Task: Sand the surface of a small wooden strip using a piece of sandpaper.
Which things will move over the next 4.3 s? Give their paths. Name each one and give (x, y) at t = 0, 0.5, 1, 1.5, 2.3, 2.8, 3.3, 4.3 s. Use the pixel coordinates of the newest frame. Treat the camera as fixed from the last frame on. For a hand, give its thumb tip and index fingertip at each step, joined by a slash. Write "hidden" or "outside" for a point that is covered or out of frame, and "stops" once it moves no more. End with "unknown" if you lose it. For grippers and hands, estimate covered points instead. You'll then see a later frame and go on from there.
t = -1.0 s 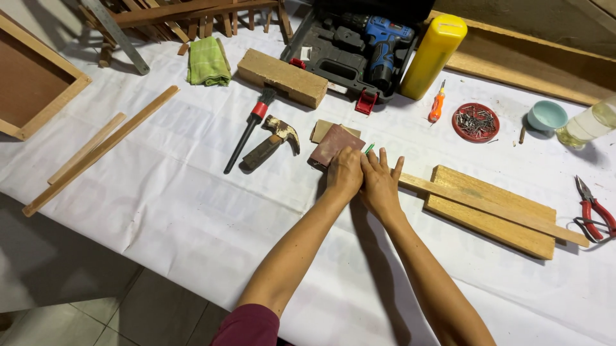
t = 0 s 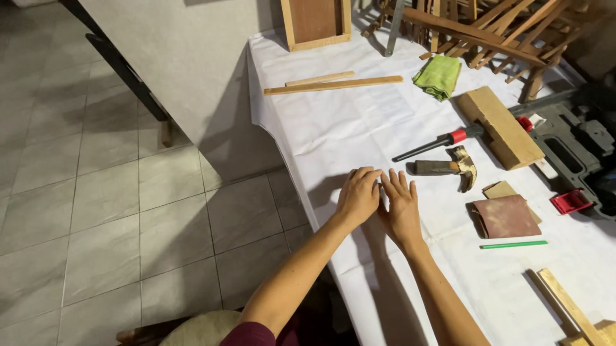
short pale wooden strip: (320, 78) (320, 78) (320, 78) (316, 51) (374, 96) (432, 157) (486, 268) outside
left hand: (377, 186)/(379, 172) (332, 111)/(334, 99) (311, 63)/(316, 48) (310, 59)/(311, 53) (367, 102)/(370, 92) (421, 162)/(428, 150) (481, 275)/(493, 260) outside
right hand: (381, 199)/(384, 173) (337, 119)/(337, 96) (328, 58)/(319, 40) (328, 53)/(318, 44) (383, 103)/(377, 87) (432, 167)/(436, 148) (499, 288)/(505, 261) outside

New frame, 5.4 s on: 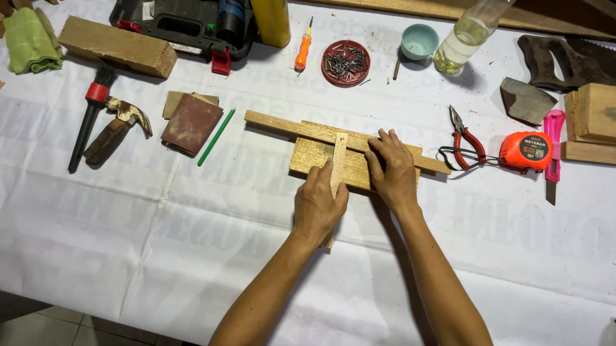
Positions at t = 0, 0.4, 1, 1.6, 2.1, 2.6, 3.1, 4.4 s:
short pale wooden strip: (335, 186) (339, 184) (338, 183) (335, 181) (328, 176) stops
claw hammer: (116, 130) (116, 130) (116, 130) (116, 130) (116, 130) (116, 130) (96, 118) (231, 146)
left hand: (341, 185)/(326, 160) (341, 184)/(333, 156) (341, 184)/(333, 155) (338, 183)/(328, 154) (267, 197)/(259, 174) (176, 174)/(167, 153) (105, 127)/(93, 105) (244, 160)/(226, 142)
right hand: (367, 153)/(371, 140) (368, 152)/(372, 139) (366, 155)/(364, 139) (350, 167)/(351, 148) (275, 192)/(266, 169) (188, 174)/(171, 150) (129, 139)/(107, 110) (229, 171)/(230, 133)

